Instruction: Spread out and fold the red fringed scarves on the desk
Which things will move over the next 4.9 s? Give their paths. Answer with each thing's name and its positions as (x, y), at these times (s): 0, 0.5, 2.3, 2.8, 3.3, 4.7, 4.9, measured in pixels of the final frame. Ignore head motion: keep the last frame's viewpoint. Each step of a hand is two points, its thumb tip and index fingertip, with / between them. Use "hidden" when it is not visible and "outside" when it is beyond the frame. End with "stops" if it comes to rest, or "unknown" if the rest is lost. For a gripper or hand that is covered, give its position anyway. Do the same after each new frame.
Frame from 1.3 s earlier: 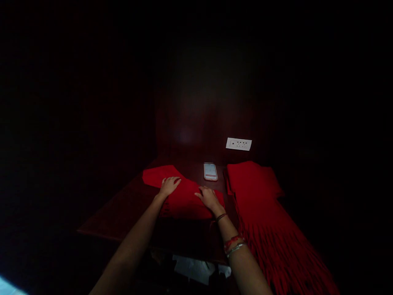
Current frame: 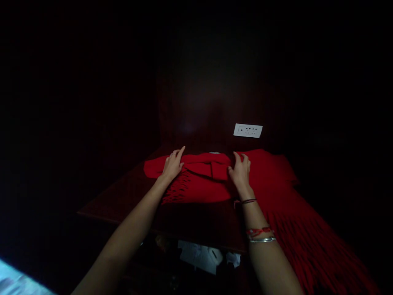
red fringed scarf: (196, 178) (196, 183) (203, 180) (209, 184) (204, 186) (206, 178) (205, 178)
left hand: (185, 161)/(185, 149) (200, 173)/(202, 170) (178, 161)/(179, 156) (235, 168)/(240, 169) (221, 167)/(223, 167) (192, 154)/(193, 157) (182, 156)/(183, 157)
right hand: (227, 164)/(230, 153) (210, 177)/(213, 177) (242, 155)/(243, 158) (244, 166)/(239, 167) (232, 172)/(229, 172) (249, 170)/(245, 171) (244, 167)/(243, 169)

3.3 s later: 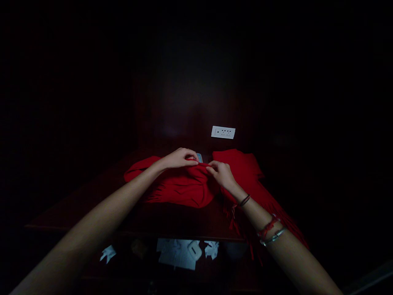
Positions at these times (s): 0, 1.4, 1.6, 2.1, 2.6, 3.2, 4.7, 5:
red fringed scarf: (181, 183) (184, 176) (184, 176) (190, 184) stops
left hand: (197, 164)/(199, 164) (170, 152)/(171, 155) (160, 155)/(161, 156) (199, 167)/(199, 170) (201, 169)/(201, 170) (199, 167)/(196, 170) (200, 168)/(198, 171) (202, 170)/(201, 171)
right hand: (207, 168)/(205, 169) (223, 167)/(220, 168) (218, 164)/(218, 166) (212, 167)/(212, 168) (215, 165)/(215, 165) (223, 161)/(223, 157) (217, 167)/(214, 164) (211, 169)/(209, 171)

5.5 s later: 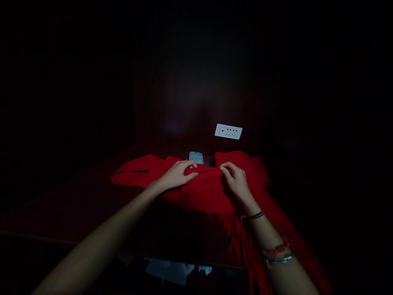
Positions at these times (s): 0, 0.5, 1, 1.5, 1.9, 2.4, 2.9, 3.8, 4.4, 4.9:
red fringed scarf: (189, 189) (189, 189) (187, 189) (189, 189) (189, 191) (190, 189) (190, 185) (195, 192) (197, 192) (194, 197)
left hand: (199, 174)/(197, 173) (199, 172)/(197, 175) (197, 174)/(194, 176) (198, 166)/(196, 175) (199, 179)/(195, 180) (192, 170)/(196, 172) (184, 165)/(193, 164) (180, 163)/(185, 163) (185, 161)/(184, 167) (198, 171)/(200, 171)
right hand: (220, 168)/(216, 170) (214, 174)/(213, 175) (226, 178)/(225, 169) (214, 174)/(213, 179) (219, 175)/(218, 167) (214, 177)/(213, 170) (228, 165)/(225, 167) (223, 173)/(226, 159) (225, 166)/(223, 172) (207, 175)/(204, 173)

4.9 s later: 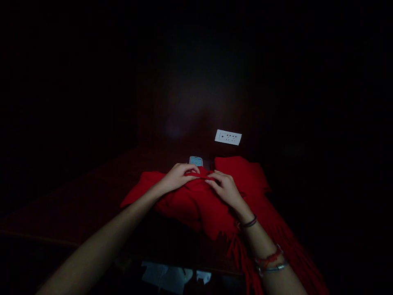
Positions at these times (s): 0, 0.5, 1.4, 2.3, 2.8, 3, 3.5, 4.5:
red fringed scarf: (193, 202) (196, 203) (203, 202) (204, 206) (205, 204) (205, 208) (207, 203) (214, 196)
left hand: (198, 176)/(200, 176) (199, 178)/(198, 181) (192, 172)/(196, 173) (187, 175)/(194, 175) (183, 171)/(189, 168) (190, 172)/(196, 172) (185, 171)/(192, 169) (204, 150)/(204, 142)
right hand: (207, 180)/(203, 178) (203, 188)/(200, 173) (229, 170)/(228, 175) (213, 179)/(212, 169) (226, 168)/(223, 173) (218, 176)/(217, 167) (225, 169)/(225, 175) (225, 137)/(223, 144)

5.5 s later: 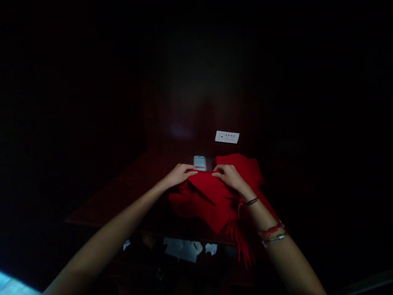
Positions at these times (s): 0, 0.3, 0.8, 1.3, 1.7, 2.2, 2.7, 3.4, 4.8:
red fringed scarf: (209, 201) (208, 201) (207, 202) (205, 204) (207, 197) (207, 194) stops
left hand: (196, 172)/(198, 174) (198, 173)/(201, 175) (196, 174)/(198, 176) (197, 175)/(199, 177) (188, 172)/(192, 172) (195, 159)/(196, 161) (200, 156)/(200, 159) (200, 154)/(200, 157) (199, 154)/(201, 155)
right hand: (211, 175)/(211, 172) (207, 173)/(206, 175) (207, 175)/(205, 177) (203, 178)/(202, 178) (212, 166)/(211, 170) (206, 159)/(206, 162) (206, 159)/(205, 153) (216, 151)/(213, 148) (206, 158)/(209, 160)

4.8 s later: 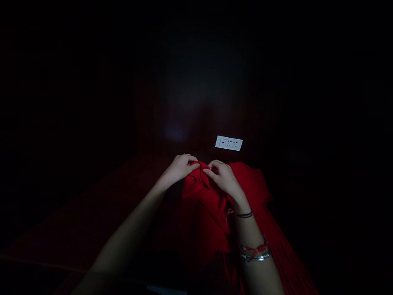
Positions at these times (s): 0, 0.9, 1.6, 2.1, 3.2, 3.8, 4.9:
red fringed scarf: (204, 217) (201, 213) (200, 225) (201, 218) (200, 217) stops
left hand: (197, 165)/(199, 166) (180, 167)/(183, 165) (179, 190)/(185, 188) (180, 175)/(182, 177) (194, 170)/(194, 173) (199, 165)/(198, 167) (198, 163)/(199, 166)
right hand: (206, 170)/(210, 173) (220, 166)/(216, 163) (210, 188)/(211, 195) (215, 171)/(212, 168) (207, 171)/(204, 169) (204, 170)/(204, 161) (204, 169)/(202, 165)

